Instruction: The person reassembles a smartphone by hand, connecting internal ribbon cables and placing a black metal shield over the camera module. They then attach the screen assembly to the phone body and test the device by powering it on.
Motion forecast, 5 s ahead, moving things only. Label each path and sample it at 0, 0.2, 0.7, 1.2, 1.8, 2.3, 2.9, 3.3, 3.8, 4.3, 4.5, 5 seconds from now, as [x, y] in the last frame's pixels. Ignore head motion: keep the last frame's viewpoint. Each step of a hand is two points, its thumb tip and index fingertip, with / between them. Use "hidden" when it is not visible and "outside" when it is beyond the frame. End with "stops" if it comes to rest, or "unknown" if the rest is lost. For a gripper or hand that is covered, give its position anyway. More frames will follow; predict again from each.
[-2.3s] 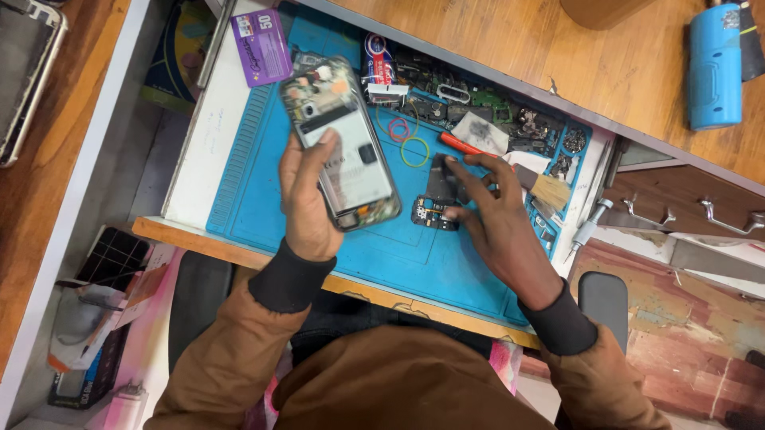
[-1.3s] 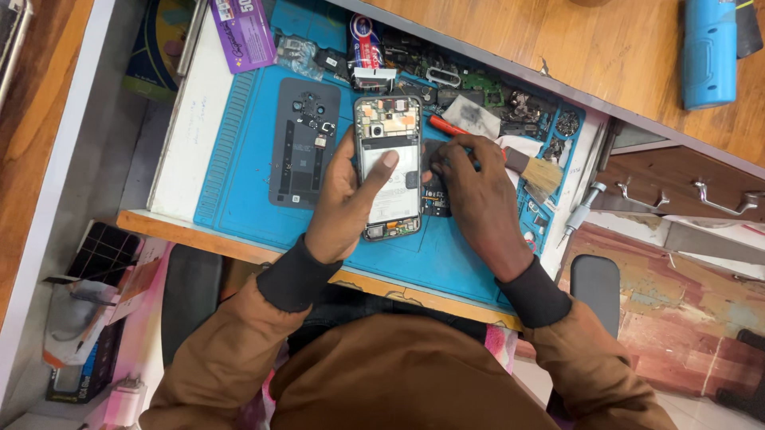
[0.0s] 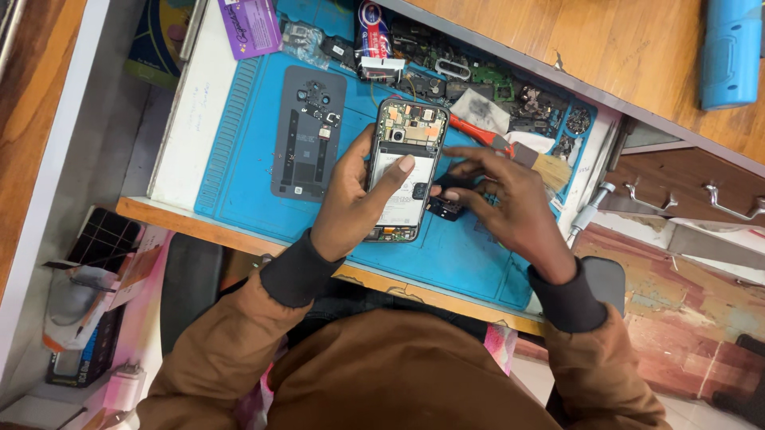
opened smartphone body: [403, 171] [402, 170] [417, 184] [428, 204] [425, 204] [421, 201] [422, 207] [426, 217] stops
black shield cover with film flap: [451, 197] [476, 178] [527, 175] [447, 186] [441, 184] [431, 179] [433, 189] [437, 199] [432, 192] [428, 191] [428, 189] [435, 196]
left hand: [410, 161]/[416, 133] [408, 158]/[414, 132] [422, 176]/[420, 129] [415, 178]/[431, 143] [417, 169]/[439, 156] [407, 165]/[422, 154] [414, 170]/[422, 168] [423, 182]/[421, 178] [416, 175]/[417, 172] [410, 176]/[412, 177] [409, 170]/[412, 171] [421, 182]/[418, 174]
right hand: [451, 196]/[449, 154] [471, 188]/[466, 169] [511, 157]/[519, 144] [469, 187]/[464, 178] [464, 190]/[449, 179] [446, 211]/[439, 178] [478, 182]/[462, 171] [475, 182]/[464, 176] [464, 190]/[456, 166] [464, 190]/[454, 167] [473, 193]/[458, 159] [467, 195]/[458, 168]

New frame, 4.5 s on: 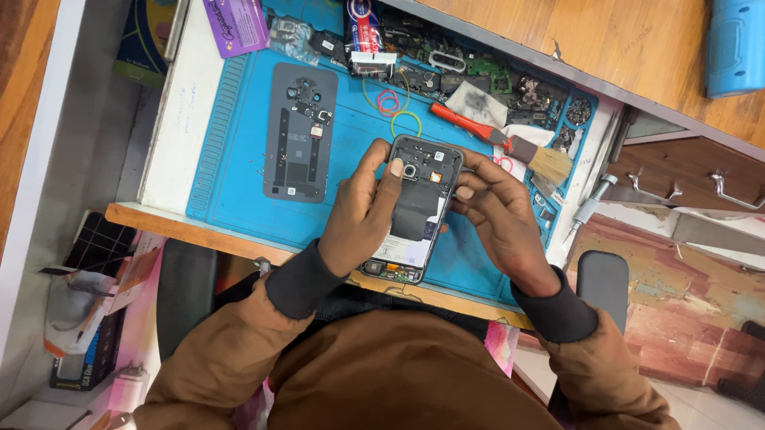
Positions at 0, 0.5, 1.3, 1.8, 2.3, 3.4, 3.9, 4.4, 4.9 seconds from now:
opened smartphone body: [411, 209] [417, 212] [421, 217] [418, 216] [419, 220] [416, 210] [413, 215] [417, 219] [389, 192]
black shield cover with film flap: [420, 184] [427, 192] [430, 198] [426, 192] [430, 200] [425, 184] [431, 178] [431, 194] [390, 161]
left hand: [399, 165]/[403, 166] [411, 178]/[409, 168] [414, 183]/[416, 178] [406, 174]/[409, 176] [413, 186]/[413, 185] [386, 157]/[421, 130] [388, 157]/[435, 143] [385, 159]/[439, 143] [336, 135]/[392, 111]
right hand: [467, 187]/[451, 153] [461, 189]/[451, 161] [465, 188]/[455, 168] [466, 194]/[455, 156] [466, 195]/[453, 171] [444, 212]/[428, 183] [465, 204]/[442, 184] [464, 184]/[473, 162] [458, 193]/[440, 170]

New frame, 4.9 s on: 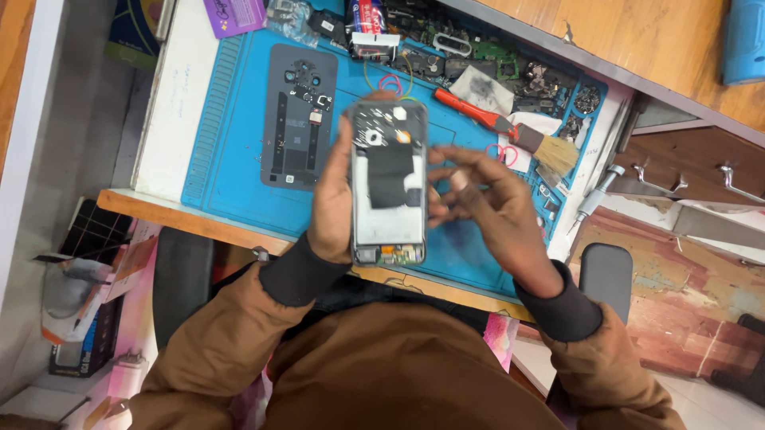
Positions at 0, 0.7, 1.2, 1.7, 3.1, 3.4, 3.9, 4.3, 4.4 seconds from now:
opened smartphone body: [388, 183] [360, 162] [359, 164] [362, 164] [389, 170] [392, 170] [384, 181] [378, 190] [374, 193]
black shield cover with film flap: [390, 150] [354, 133] [354, 135] [356, 132] [382, 151] [389, 151] [373, 139] [361, 148] [362, 154]
left hand: [334, 122]/[392, 98] [292, 114]/[342, 82] [294, 119]/[343, 84] [296, 118]/[342, 77] [346, 123]/[344, 108] [390, 172]/[363, 103] [381, 162]/[378, 122] [367, 167]/[364, 116] [366, 167]/[359, 120]
right hand: [460, 184]/[441, 160] [420, 224]/[394, 213] [420, 225]/[395, 213] [423, 218]/[398, 209] [402, 232]/[398, 190] [406, 232]/[405, 189] [403, 235]/[400, 191] [406, 244]/[406, 198] [405, 247]/[403, 201]

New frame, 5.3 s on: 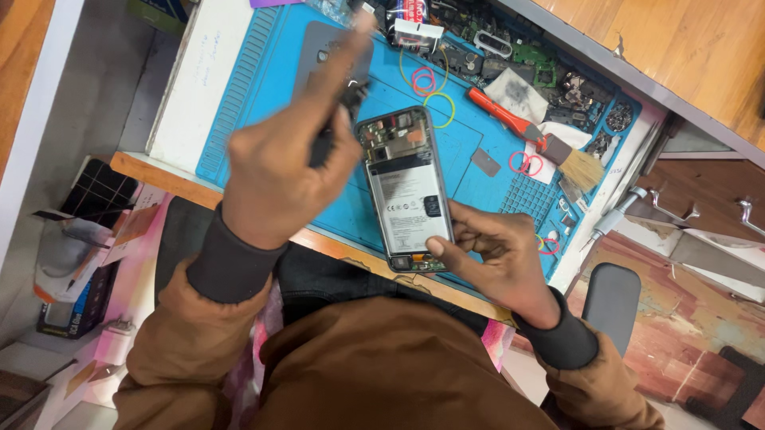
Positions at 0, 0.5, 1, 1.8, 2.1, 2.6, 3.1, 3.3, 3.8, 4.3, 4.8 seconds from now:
opened smartphone body: [405, 189] [419, 183] [422, 187] [435, 177] [435, 175] [428, 162] [420, 163] [409, 166] [396, 178] [395, 181] [418, 210]
black shield cover with film flap: [338, 119] [358, 131] [357, 153] [321, 78] [340, 99] [360, 156] [389, 128] [399, 171] [394, 153] [392, 154] [420, 186]
left hand: [334, 108]/[351, 41] [331, 108]/[382, 116] [393, 166]/[403, 134] [286, 66]/[316, 18] [322, 95]/[344, 47] [362, 123]/[330, 47] [363, 119]/[361, 56] [379, 132]/[368, 101] [371, 124]/[353, 105] [365, 118]/[334, 99] [400, 149]/[406, 157]
right hand: [433, 244]/[432, 198] [445, 247]/[442, 201] [444, 244]/[435, 208] [455, 236]/[438, 200] [455, 237]/[439, 200] [442, 220]/[433, 178] [433, 221]/[424, 181] [430, 222]/[422, 181] [416, 234]/[411, 191] [418, 240]/[406, 198] [490, 198]/[470, 165]

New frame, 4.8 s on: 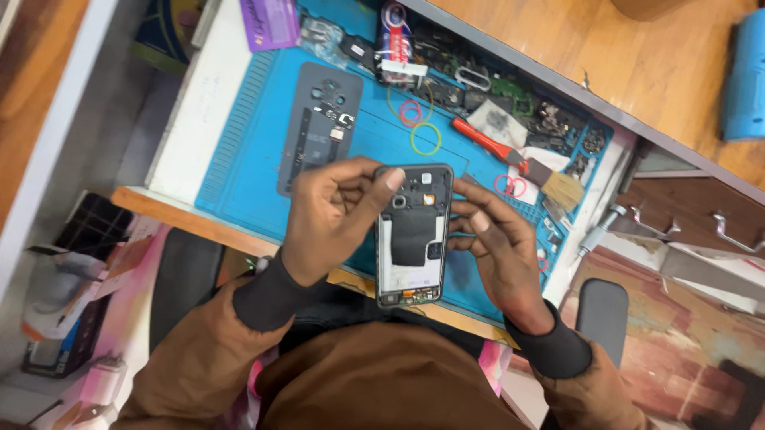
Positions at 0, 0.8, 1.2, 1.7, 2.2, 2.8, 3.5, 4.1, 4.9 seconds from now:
opened smartphone body: [412, 234] [451, 236] [462, 234] [466, 236] [469, 240] [477, 239] [492, 239] [487, 228] [470, 228]
black shield cover with film flap: [414, 211] [454, 221] [467, 218] [473, 224] [478, 232] [488, 233] [501, 232] [493, 211] [476, 207]
left hand: [394, 179]/[400, 186] [436, 209]/[443, 192] [453, 215]/[457, 188] [463, 218]/[464, 192] [466, 219]/[469, 201] [480, 227]/[482, 211] [492, 220]/[495, 207] [468, 207]/[470, 169] [453, 202]/[450, 158]
right hand: [479, 221]/[459, 190] [493, 216]/[492, 190] [499, 215]/[495, 194] [512, 215]/[500, 194] [514, 217]/[513, 201] [515, 223]/[513, 208] [508, 217]/[520, 205] [508, 202]/[509, 173] [490, 204]/[502, 163]

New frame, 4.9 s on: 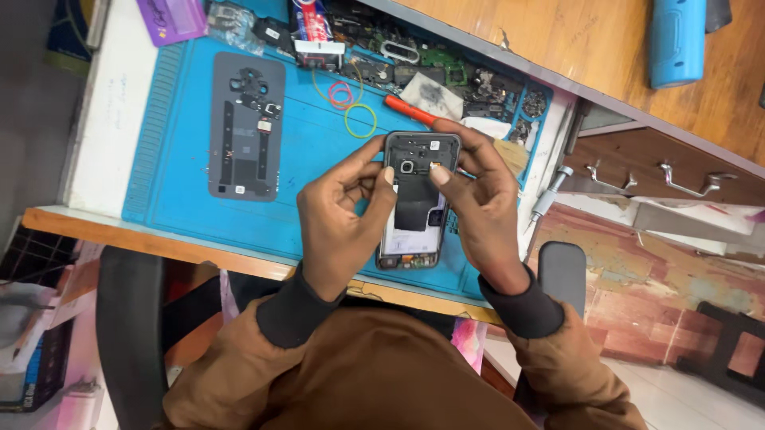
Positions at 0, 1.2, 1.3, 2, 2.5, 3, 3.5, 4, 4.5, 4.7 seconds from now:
opened smartphone body: [416, 199] [404, 192] [402, 191] [375, 200] [378, 182] [376, 179] [375, 183] [363, 179] [354, 195] [354, 195]
black shield cover with film flap: [418, 177] [397, 165] [395, 164] [368, 152] [367, 158] [364, 152] [364, 154] [346, 149] [326, 163] [326, 163]
left hand: [392, 175]/[384, 128] [390, 158]/[386, 118] [391, 157]/[384, 113] [382, 163]/[364, 93] [362, 148]/[362, 113] [344, 146]/[346, 117] [256, 100]/[252, 90] [371, 194]/[351, 144] [362, 194]/[340, 139] [354, 199]/[350, 176]
right hand: [433, 172]/[442, 127] [441, 159]/[436, 119] [439, 158]/[434, 120] [416, 170]/[411, 127] [411, 148]/[406, 116] [413, 148]/[408, 117] [409, 158]/[422, 121] [399, 156]/[412, 134] [388, 138]/[401, 114] [314, 131]/[314, 110]

